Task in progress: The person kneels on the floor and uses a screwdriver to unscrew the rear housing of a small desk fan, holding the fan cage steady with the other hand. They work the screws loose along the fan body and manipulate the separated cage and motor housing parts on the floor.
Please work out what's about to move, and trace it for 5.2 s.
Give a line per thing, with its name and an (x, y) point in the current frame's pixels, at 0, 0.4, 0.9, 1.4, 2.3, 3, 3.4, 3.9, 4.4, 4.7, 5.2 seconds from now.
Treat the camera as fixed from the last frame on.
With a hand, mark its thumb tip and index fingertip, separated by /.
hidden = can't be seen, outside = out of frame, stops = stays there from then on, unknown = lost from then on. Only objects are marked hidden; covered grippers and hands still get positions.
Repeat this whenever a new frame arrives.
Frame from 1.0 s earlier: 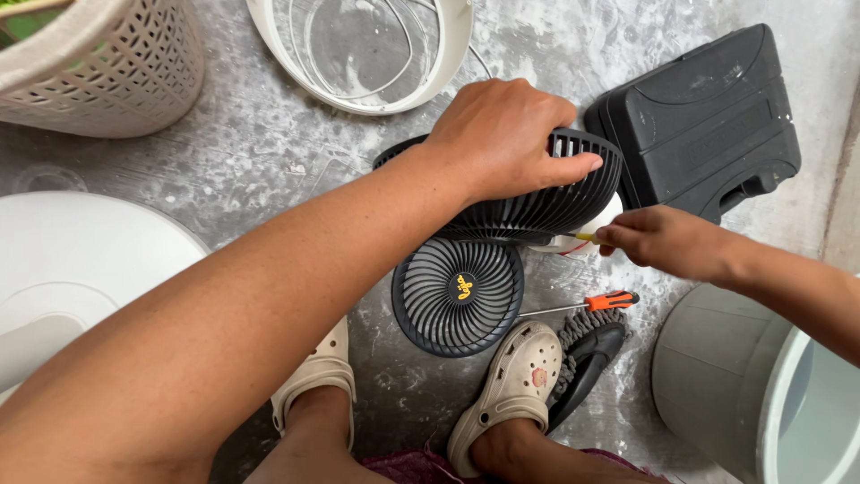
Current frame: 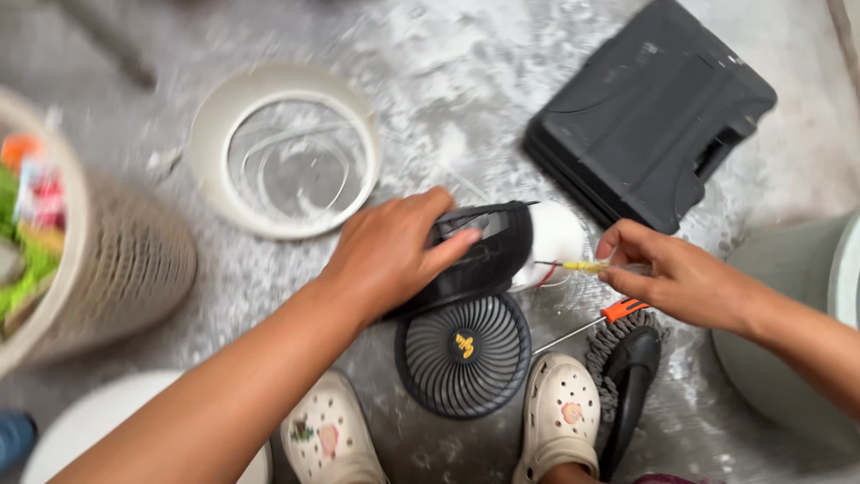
small black and white desk fan: (470, 253) (466, 257) (467, 276) (475, 274) (486, 275) stops
small yellow screwdriver with clear handle: (589, 266) (541, 295) (538, 300) (543, 296) (545, 292) (544, 298) (540, 304) (539, 303) (536, 308) (541, 299) (540, 297)
left hand: (470, 237)/(441, 223) (425, 243)/(413, 219) (425, 270)/(414, 241) (435, 268)/(424, 240) (450, 268)/(437, 242) (451, 266)/(437, 240) stops
right hand: (601, 275)/(600, 262) (564, 283)/(546, 287) (553, 300)/(542, 297) (548, 303)/(541, 292) (547, 302)/(545, 287) (544, 312)/(541, 297) (543, 316)/(524, 302) (563, 286)/(511, 306) (529, 306)/(521, 310) (533, 303)/(535, 294) (552, 311)/(549, 303)

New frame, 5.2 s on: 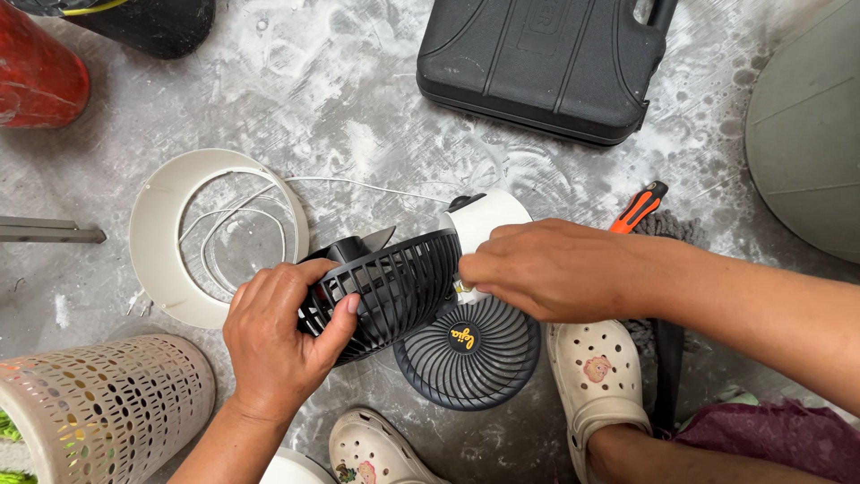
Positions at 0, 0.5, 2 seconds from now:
small black and white desk fan: (398, 285) (402, 286) (411, 267)
small yellow screwdriver with clear handle: (466, 285) (470, 283) (539, 231)
left hand: (355, 294)/(332, 274) (360, 296)/(337, 279) (416, 237)/(379, 212)
right hand: (482, 297)/(483, 284) (478, 276)/(513, 264) (534, 227)/(556, 238)

